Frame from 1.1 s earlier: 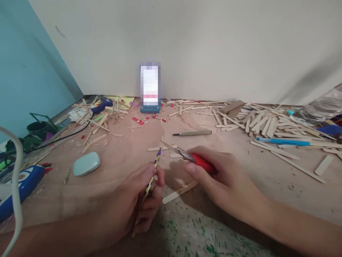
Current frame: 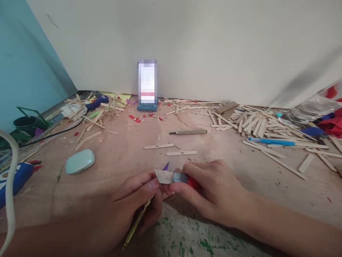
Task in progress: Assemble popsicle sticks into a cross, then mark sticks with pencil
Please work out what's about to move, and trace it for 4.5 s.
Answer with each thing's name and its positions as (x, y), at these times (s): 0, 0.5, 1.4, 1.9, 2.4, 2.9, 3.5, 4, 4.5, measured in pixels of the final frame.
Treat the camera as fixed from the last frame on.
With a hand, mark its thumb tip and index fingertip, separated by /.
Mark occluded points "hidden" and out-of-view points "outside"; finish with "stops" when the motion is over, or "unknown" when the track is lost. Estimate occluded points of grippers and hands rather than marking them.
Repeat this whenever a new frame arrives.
yellow pencil with purple dots: (144, 207) (145, 208) (150, 211) (151, 214) (152, 215) (155, 219) (154, 219) (157, 219) (158, 221)
red utility knife: (190, 181) (190, 179) (195, 172) (190, 182) (190, 180) (201, 158) (191, 185) (190, 182) (198, 174)
left hand: (158, 178)/(156, 210) (157, 179)/(159, 198) (164, 179)/(167, 198) (163, 184)/(163, 206) (165, 186)/(162, 209) (172, 192)/(171, 211) (172, 191)/(175, 198) (174, 196)/(178, 197) (179, 201)/(177, 199)
right hand: (171, 184)/(190, 188) (171, 179)/(191, 186) (175, 173)/(199, 185) (170, 184)/(194, 191) (169, 183)/(193, 188) (181, 158)/(208, 175) (170, 189)/(195, 194) (169, 188)/(194, 190) (176, 176)/(201, 188)

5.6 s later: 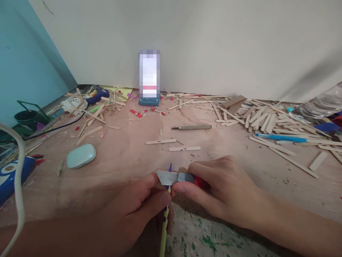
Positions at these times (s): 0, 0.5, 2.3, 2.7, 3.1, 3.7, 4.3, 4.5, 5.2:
yellow pencil with purple dots: (166, 214) hidden (169, 217) (169, 216) (170, 215) (169, 217) (171, 221) (169, 216) (167, 217)
red utility knife: (196, 181) (208, 162) (195, 181) (206, 159) (203, 172) (196, 183) (207, 160) (203, 169) (195, 187)
right hand: (174, 184)/(200, 191) (185, 158)/(213, 175) (174, 184)/(201, 190) (182, 162)/(210, 178) (181, 174)/(206, 182) (178, 189)/(196, 194) (186, 160)/(211, 175) (184, 169)/(208, 182) (175, 192)/(187, 193)

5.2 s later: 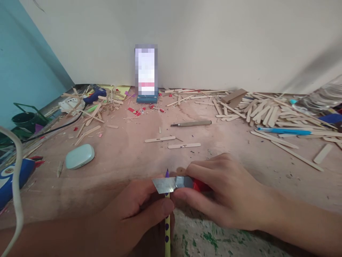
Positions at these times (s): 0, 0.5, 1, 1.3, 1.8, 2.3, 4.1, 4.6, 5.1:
yellow pencil with purple dots: (167, 216) (166, 217) (166, 215) (167, 217) (167, 218) (166, 216) (222, 168) (210, 173) (208, 176)
red utility knife: (195, 184) (194, 180) (202, 167) (196, 187) (195, 183) (203, 166) (219, 139) stops
right hand: (175, 190)/(187, 191) (176, 185)/(197, 191) (181, 170)/(206, 182) (176, 194)/(191, 196) (175, 187)/(194, 191) (181, 168)/(207, 178) (195, 165)/(186, 156) (179, 178)/(179, 180) (179, 182)/(176, 181)

